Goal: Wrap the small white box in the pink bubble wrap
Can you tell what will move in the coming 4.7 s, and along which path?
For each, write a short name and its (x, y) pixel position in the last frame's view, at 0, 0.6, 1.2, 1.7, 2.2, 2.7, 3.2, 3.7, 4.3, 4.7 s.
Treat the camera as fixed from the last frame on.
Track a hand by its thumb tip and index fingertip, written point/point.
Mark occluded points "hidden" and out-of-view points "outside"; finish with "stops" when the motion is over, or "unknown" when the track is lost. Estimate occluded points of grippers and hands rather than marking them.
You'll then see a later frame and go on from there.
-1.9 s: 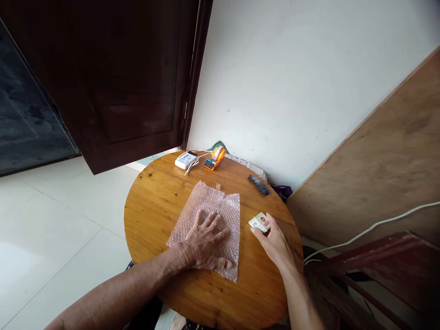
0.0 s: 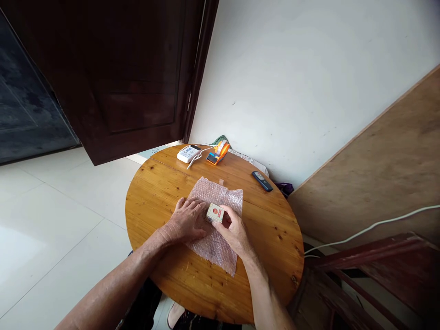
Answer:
small white box with red logo: (215, 214) (217, 216) (225, 216) (225, 216) (225, 216) (225, 216) hidden hidden hidden hidden
pink bubble wrap sheet: (212, 224) (212, 223) (221, 208) (221, 207) (218, 211) (212, 208) (209, 206) (208, 204) (219, 210) (225, 215)
left hand: (205, 233)/(209, 205) (187, 246)/(193, 249) (208, 198)/(209, 200) (215, 209)/(211, 204) (207, 212)/(205, 212) (207, 211)/(207, 210) (192, 205)/(188, 196) (195, 207)/(193, 208) (210, 219)/(212, 223) (212, 218)/(213, 215)
right hand: (215, 222)/(216, 209) (218, 225)/(218, 202) (229, 215)/(229, 205) (226, 212)/(228, 215) (225, 215)/(228, 219) (224, 216)/(216, 215) (216, 218)/(207, 213) (217, 216)/(208, 220) (219, 216)/(217, 199) (235, 224)/(243, 215)

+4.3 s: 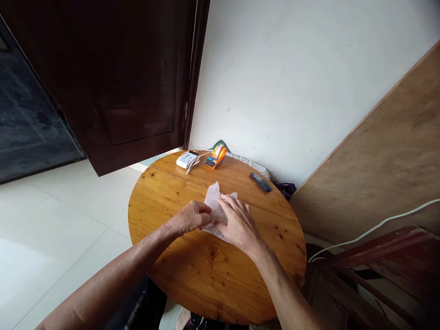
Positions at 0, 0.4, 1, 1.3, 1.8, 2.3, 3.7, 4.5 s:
pink bubble wrap sheet: (217, 211) (224, 216) (222, 214) (219, 213) (215, 212) (216, 214) (213, 212) (214, 210)
left hand: (209, 220)/(211, 224) (212, 220)/(213, 217) (215, 222)/(214, 223) (217, 222)/(216, 221) (217, 223)/(214, 208) (211, 225)/(215, 207) (215, 225)/(219, 218) (214, 224)/(215, 224)
right hand: (218, 218)/(215, 201) (234, 225)/(243, 217) (224, 218)/(231, 206) (218, 212)/(221, 205) (223, 219)/(223, 203) (224, 219)/(224, 201) (222, 196)/(224, 190) (213, 192)/(219, 193)

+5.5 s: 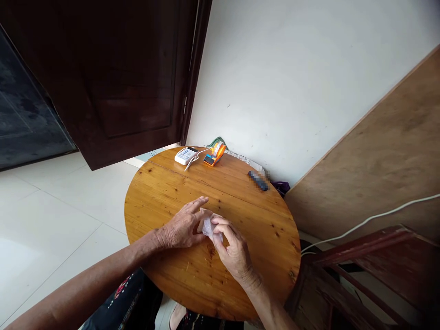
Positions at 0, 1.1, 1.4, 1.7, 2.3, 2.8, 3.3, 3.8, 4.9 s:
pink bubble wrap sheet: (212, 228) (213, 213) stops
left hand: (204, 235)/(212, 215) (213, 214)/(211, 196) (213, 214)/(209, 193) (215, 215)/(212, 195) (213, 210)/(210, 193) (210, 205)/(206, 193) (210, 212)/(208, 203) stops
right hand: (215, 232)/(213, 236) (220, 201)/(215, 209) (218, 203)/(214, 208) (214, 195)/(214, 201) (214, 197)/(212, 201) (215, 199)/(211, 202) (216, 201)/(212, 204) (216, 200)/(212, 202) (217, 211)/(210, 215)

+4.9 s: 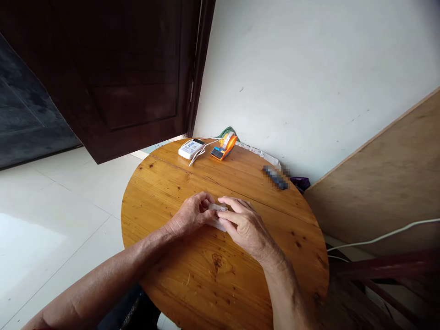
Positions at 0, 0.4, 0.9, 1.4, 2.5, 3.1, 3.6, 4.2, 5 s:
left hand: (214, 212)/(213, 206) (218, 211)/(215, 204) (204, 200)/(205, 196) (212, 210)/(209, 207) (215, 210)/(211, 210) (215, 211)/(212, 207) (213, 210)/(220, 207) (210, 207)/(217, 204) (208, 205)/(207, 204)
right hand: (225, 215)/(216, 220) (232, 209)/(229, 216) (231, 210)/(228, 205) (223, 205)/(220, 208) (217, 192)/(216, 189) (217, 203)/(214, 208) (219, 218)/(209, 214) (233, 214)/(225, 210) (229, 214)/(223, 209)

